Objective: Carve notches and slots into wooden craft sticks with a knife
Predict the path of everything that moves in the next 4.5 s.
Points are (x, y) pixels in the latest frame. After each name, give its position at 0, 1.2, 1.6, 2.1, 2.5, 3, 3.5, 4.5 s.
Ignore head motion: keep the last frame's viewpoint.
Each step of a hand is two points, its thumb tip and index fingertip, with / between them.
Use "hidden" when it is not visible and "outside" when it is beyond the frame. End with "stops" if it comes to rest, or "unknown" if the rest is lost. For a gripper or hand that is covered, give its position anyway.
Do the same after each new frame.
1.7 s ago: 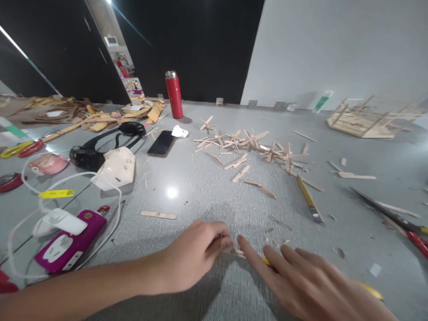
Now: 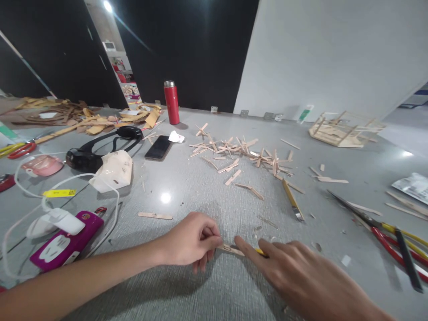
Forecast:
wooden craft stick with slot: (231, 250) (229, 247) (228, 247) (229, 249) (229, 252) (234, 249) (230, 255) (221, 263)
large yellow utility knife: (267, 255) (285, 262) (284, 258) (289, 263) (290, 264) (287, 257) (285, 246) (292, 262)
left hand: (226, 240)/(217, 252) (227, 238)/(217, 247) (227, 239)/(216, 248) (229, 238)/(217, 249) (226, 239)/(216, 251) (224, 245)/(218, 255) (219, 254)/(231, 245) (216, 285)/(234, 289)
right hand: (282, 267)/(241, 244) (272, 260)/(236, 239) (263, 254)/(235, 240) (265, 258)/(241, 249) (272, 261)/(243, 249) (283, 262)/(242, 238) (282, 244)/(259, 219) (287, 259)/(259, 229)

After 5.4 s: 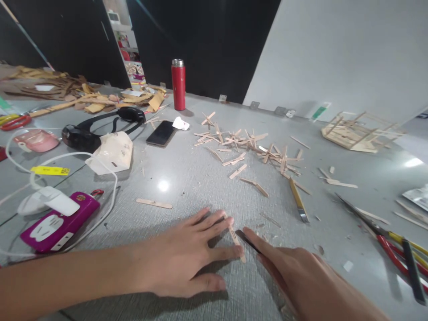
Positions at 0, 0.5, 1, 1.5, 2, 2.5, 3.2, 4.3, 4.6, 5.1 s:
wooden craft stick with slot: (235, 238) (237, 238) (238, 238) (239, 240) (243, 241) (241, 239) (242, 239) stops
large yellow utility knife: (266, 259) (260, 252) (257, 248) (249, 241) (254, 241) (248, 237) (250, 240) (260, 241) (255, 241) (253, 240)
left hand: (228, 289)/(247, 252) (229, 275)/(247, 247) (229, 276)/(245, 246) (230, 272)/(244, 245) (227, 266)/(234, 231) (226, 266)/(234, 228) (227, 268)/(234, 226) (229, 266)/(237, 228) stops
right hand: (280, 269)/(245, 236) (288, 277)/(244, 236) (289, 274)/(243, 234) (288, 280)/(246, 233) (295, 268)/(256, 243) (273, 253)/(256, 251) (275, 264)/(248, 246) (311, 274)/(264, 245) (289, 261)/(257, 244) (282, 257)/(254, 246)

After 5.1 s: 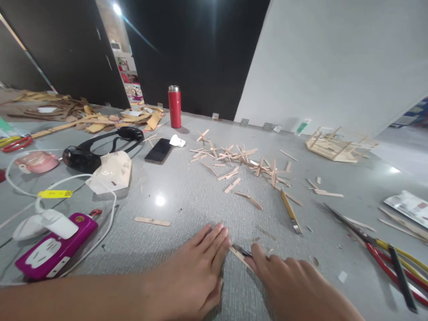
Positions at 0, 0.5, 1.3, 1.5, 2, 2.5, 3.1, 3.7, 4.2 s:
large yellow utility knife: (248, 254) (248, 252) (246, 252) (246, 251) (247, 252) (255, 258) (246, 253) (248, 256) (257, 254)
left hand: (226, 285)/(233, 243) (226, 281)/(231, 243) (225, 283)/(231, 243) (224, 283)/(230, 242) (225, 285)/(231, 242) (225, 283)/(231, 241) (225, 284)/(230, 241) (225, 288)/(230, 242) (225, 246)/(232, 230)
right hand: (277, 270)/(250, 260) (282, 277)/(250, 257) (262, 268)/(250, 260) (275, 273)/(255, 266) (282, 269)/(254, 262) (265, 259)/(257, 263) (279, 274)/(254, 258) (264, 270)/(251, 260) (277, 272)/(261, 253)

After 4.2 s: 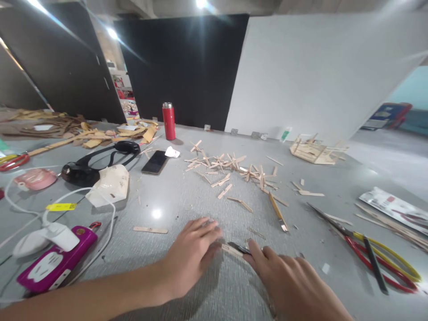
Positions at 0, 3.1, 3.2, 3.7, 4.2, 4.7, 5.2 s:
wooden craft stick with slot: (233, 251) (281, 277) (280, 277) (281, 277) (234, 263) (218, 234) (219, 234)
large yellow utility knife: (246, 251) hidden hidden hidden hidden (239, 238) (229, 234)
left hand: (218, 247)/(224, 232) (300, 274)/(265, 297) (300, 273)/(265, 297) (298, 269)/(269, 295) (225, 254)/(217, 275) (209, 236)/(208, 235) (199, 259)/(210, 237)

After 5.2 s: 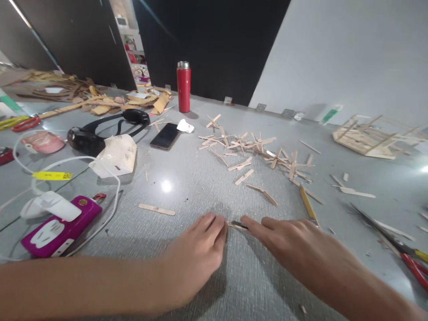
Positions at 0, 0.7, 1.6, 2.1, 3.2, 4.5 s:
wooden craft stick with slot: (236, 226) (239, 230) (241, 233) (238, 237) (240, 240) (238, 250)
large yellow utility knife: (247, 228) (246, 227) (262, 227) (258, 240) (252, 237) (276, 226)
left hand: (209, 249)/(225, 228) (208, 263)/(229, 226) (223, 255)/(230, 223) (225, 254)/(233, 225) (223, 261)/(233, 226) (223, 237)/(225, 242)
right hand: (284, 239)/(246, 225) (271, 234)/(245, 228) (284, 236)/(250, 230) (273, 259)/(244, 248) (266, 243)/(247, 231) (276, 232)/(255, 216)

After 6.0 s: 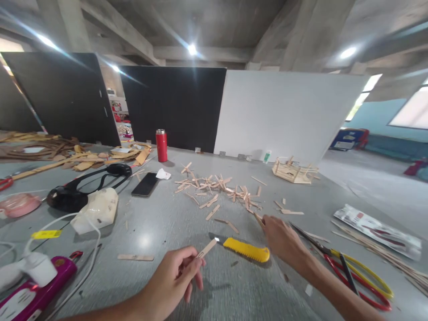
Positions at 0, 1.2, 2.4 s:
wooden craft stick with slot: (203, 253) (206, 280) (208, 280)
left hand: (203, 258)/(199, 277) (201, 273)/(193, 291) (202, 275)/(193, 291)
right hand: (252, 228)/(253, 217) (239, 298)/(214, 276) (241, 308)/(215, 278)

